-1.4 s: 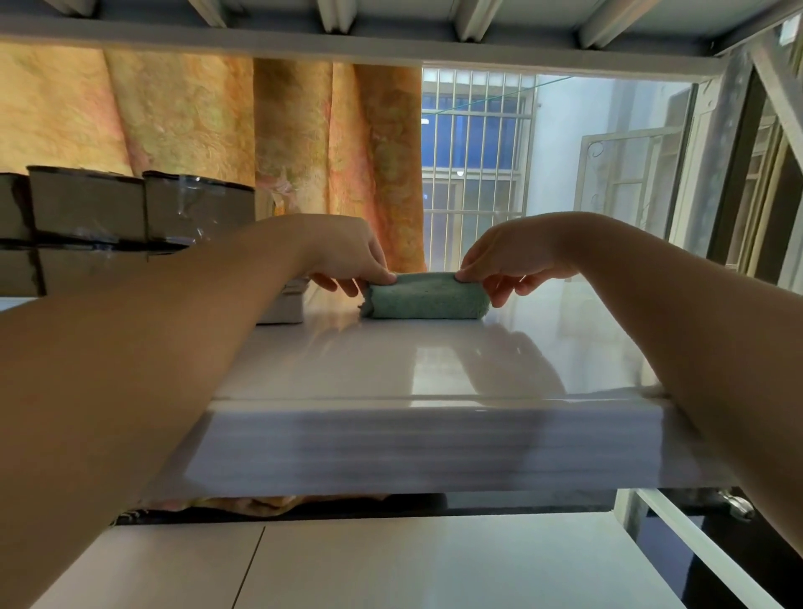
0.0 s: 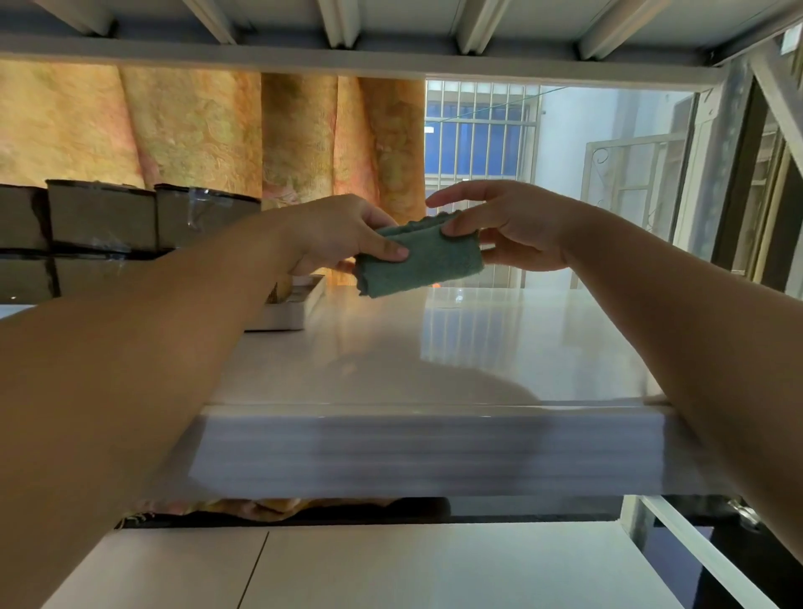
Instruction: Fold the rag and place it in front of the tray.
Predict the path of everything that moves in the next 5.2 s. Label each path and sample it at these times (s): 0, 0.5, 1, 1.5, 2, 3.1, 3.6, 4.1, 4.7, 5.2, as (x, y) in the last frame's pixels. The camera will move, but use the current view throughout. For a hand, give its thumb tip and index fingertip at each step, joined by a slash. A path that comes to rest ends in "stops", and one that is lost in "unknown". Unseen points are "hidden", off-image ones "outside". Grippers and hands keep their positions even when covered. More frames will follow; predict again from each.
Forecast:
green folded rag: (420, 257) (417, 235) (406, 228) (261, 225) (186, 270) (176, 269) (193, 287) (179, 296) (172, 302) (172, 302)
white tray with stacked brown boxes: (274, 316) (274, 316) (274, 316) (274, 316) (274, 316) (274, 316) (274, 316) (274, 316) (274, 316) (110, 319)
left hand: (405, 258)/(412, 254) (399, 233)/(403, 226) (391, 225)/(396, 219) (244, 216)/(269, 197) (151, 280)/(175, 258) (138, 237)/(156, 242) (168, 269)/(177, 269) (166, 277)/(179, 277) (156, 283)/(184, 298) (56, 241)/(38, 271)
right hand: (442, 237)/(422, 213) (444, 230)/(442, 220) (438, 229)/(432, 219) (321, 234)/(317, 218) (249, 287)/(244, 260) (247, 228)/(246, 230) (283, 276)/(266, 277) (223, 297)/(223, 293) (242, 325)/(227, 299) (257, 323)/(239, 309)

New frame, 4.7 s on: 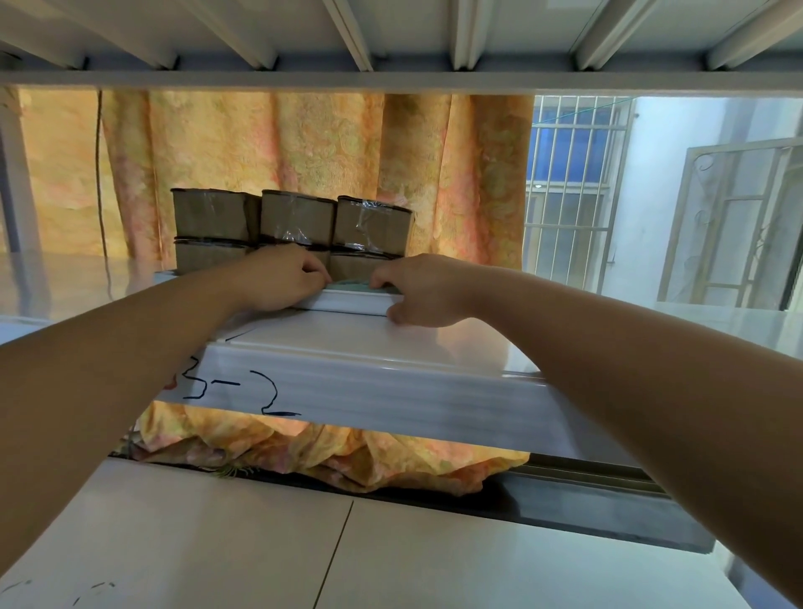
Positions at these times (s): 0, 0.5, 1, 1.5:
white tray with stacked brown boxes: (316, 300) (290, 297) (296, 297) (300, 297)
left hand: (321, 271)/(334, 284) (259, 234)/(244, 256) (250, 273)/(246, 290) (261, 267)/(251, 287)
right hand: (389, 309)/(372, 288) (400, 308)/(382, 296) (396, 304)/(373, 287) (406, 304)/(384, 291)

